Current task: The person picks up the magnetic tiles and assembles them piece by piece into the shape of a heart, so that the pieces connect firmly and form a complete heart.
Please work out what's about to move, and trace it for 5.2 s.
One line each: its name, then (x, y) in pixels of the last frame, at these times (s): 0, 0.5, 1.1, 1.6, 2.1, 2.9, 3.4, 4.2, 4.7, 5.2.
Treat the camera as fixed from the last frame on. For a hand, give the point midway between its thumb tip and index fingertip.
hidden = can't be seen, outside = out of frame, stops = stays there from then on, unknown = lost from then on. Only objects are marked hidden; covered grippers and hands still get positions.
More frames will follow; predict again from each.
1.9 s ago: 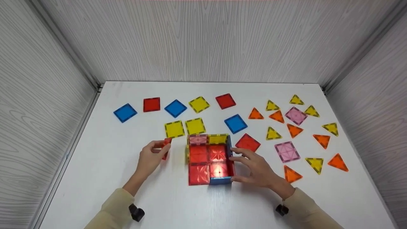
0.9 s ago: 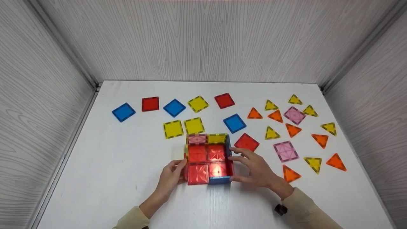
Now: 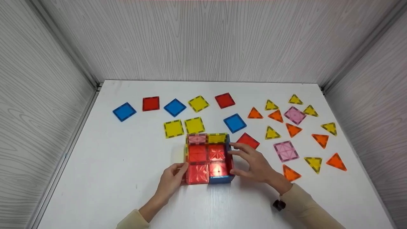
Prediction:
red square magnetic tile: (187, 171) (187, 171) (188, 158) (194, 145) (198, 142) stops
yellow square magnetic tile: (174, 128) (174, 128) (174, 128) (174, 128) (174, 128) (174, 128) (175, 128) (169, 141) (182, 148) (186, 151)
left hand: (186, 161) (186, 163) (183, 153) (187, 138) (190, 133) (174, 122) (178, 126) (169, 130) (182, 138) (184, 139)
right hand: (226, 158) (221, 138) (231, 156) (230, 174) (225, 172) (226, 165) stops

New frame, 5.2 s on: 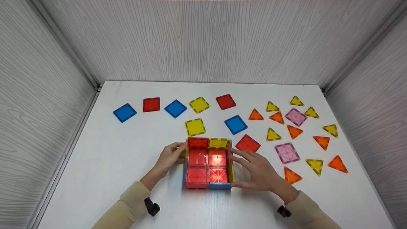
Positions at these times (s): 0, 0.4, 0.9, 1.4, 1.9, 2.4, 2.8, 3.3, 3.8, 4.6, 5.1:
yellow square magnetic tile: (195, 127) (195, 127) (195, 127) (195, 127) (185, 121) (191, 131) (199, 147) stops
left hand: (184, 141) (178, 128) (182, 122) (194, 125) (184, 120) (190, 131) (198, 147) (195, 143) (163, 116) (138, 116) (135, 117)

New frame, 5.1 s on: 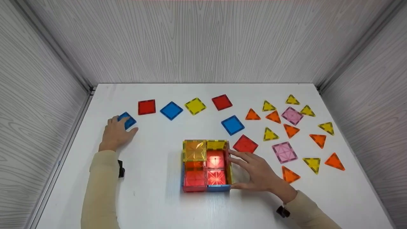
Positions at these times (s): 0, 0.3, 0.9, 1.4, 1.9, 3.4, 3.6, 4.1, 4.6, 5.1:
blue square magnetic tile: (125, 121) (128, 124) (160, 123) (207, 136) (218, 151) stops
left hand: (130, 120) (128, 123) (161, 122) (206, 138) (218, 152) (194, 146) (179, 130) (146, 110) (149, 105) (146, 108)
right hand: (225, 169) (225, 169) (226, 174) (227, 177) (227, 177) (220, 149) stops

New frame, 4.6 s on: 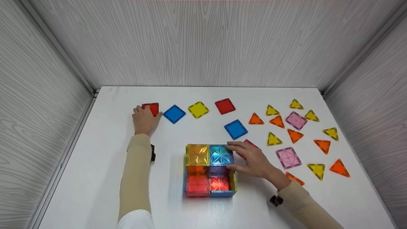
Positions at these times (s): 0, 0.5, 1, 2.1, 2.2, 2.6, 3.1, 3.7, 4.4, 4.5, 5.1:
red square magnetic tile: (151, 109) (149, 113) (155, 121) (202, 178) (201, 181) stops
left hand: (152, 108) (149, 111) (153, 120) (199, 178) (198, 182) (196, 182) (196, 178) (178, 131) (170, 114) stops

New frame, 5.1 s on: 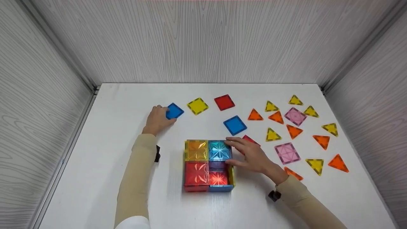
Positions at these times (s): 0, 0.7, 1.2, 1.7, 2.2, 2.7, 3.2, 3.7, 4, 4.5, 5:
multicolored magnetic tile box: (209, 165) (209, 165) (209, 165) (209, 165) (209, 165) (209, 165) (209, 165) (205, 164) (191, 156) (169, 144) (159, 138)
yellow square magnetic tile: (196, 150) (196, 150) (196, 150) (196, 150) (196, 150) (196, 150) (196, 150) (193, 148) (180, 141) (158, 130) (148, 124)
blue square magnetic tile: (220, 150) (220, 150) (220, 150) (220, 150) (220, 150) (220, 150) (220, 150) (217, 148) (203, 141) (180, 129) (169, 123)
red square magnetic tile: (196, 173) (196, 173) (196, 173) (196, 173) (196, 173) (196, 173) (199, 176) (195, 173) (180, 163) (157, 150) (145, 144)
blue square magnetic tile: (173, 112) (171, 118) (184, 131) (199, 149) (218, 174) (222, 174) (221, 174) (217, 171) (202, 162) (178, 149) (168, 143)
left hand: (170, 112) (168, 119) (180, 133) (195, 151) (213, 174) (217, 176) (207, 174) (199, 171) (186, 163) (162, 149) (147, 146)
right hand: (222, 149) (222, 149) (224, 149) (225, 148) (226, 148) (226, 148) (228, 155) (222, 168) (208, 159) (183, 145) (174, 144)

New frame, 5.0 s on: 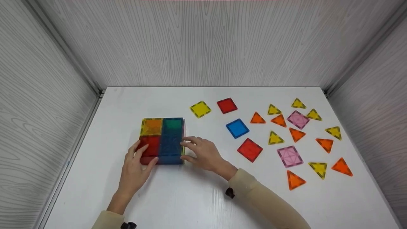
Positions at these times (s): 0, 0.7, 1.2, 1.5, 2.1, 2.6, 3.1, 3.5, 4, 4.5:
multicolored magnetic tile box: (162, 141) (150, 130) (142, 121) stops
yellow square magnetic tile: (151, 127) (140, 116) (133, 108) stops
blue square magnetic tile: (172, 126) (160, 117) (152, 107) stops
red square magnetic tile: (149, 146) (137, 134) (129, 124) stops
blue square magnetic tile: (170, 145) (157, 134) (149, 124) stops
orange triangular magnetic tile: (294, 180) (294, 180) (294, 180) (294, 180) (294, 180) (294, 180) (295, 181) (288, 175) (253, 158) (212, 158)
left hand: (150, 148) (136, 136) (129, 125) (136, 125) (151, 125) stops
right hand: (177, 147) (163, 139) (155, 128) (168, 132) (253, 154) (280, 171) (283, 179) (276, 171) (244, 156) (204, 157)

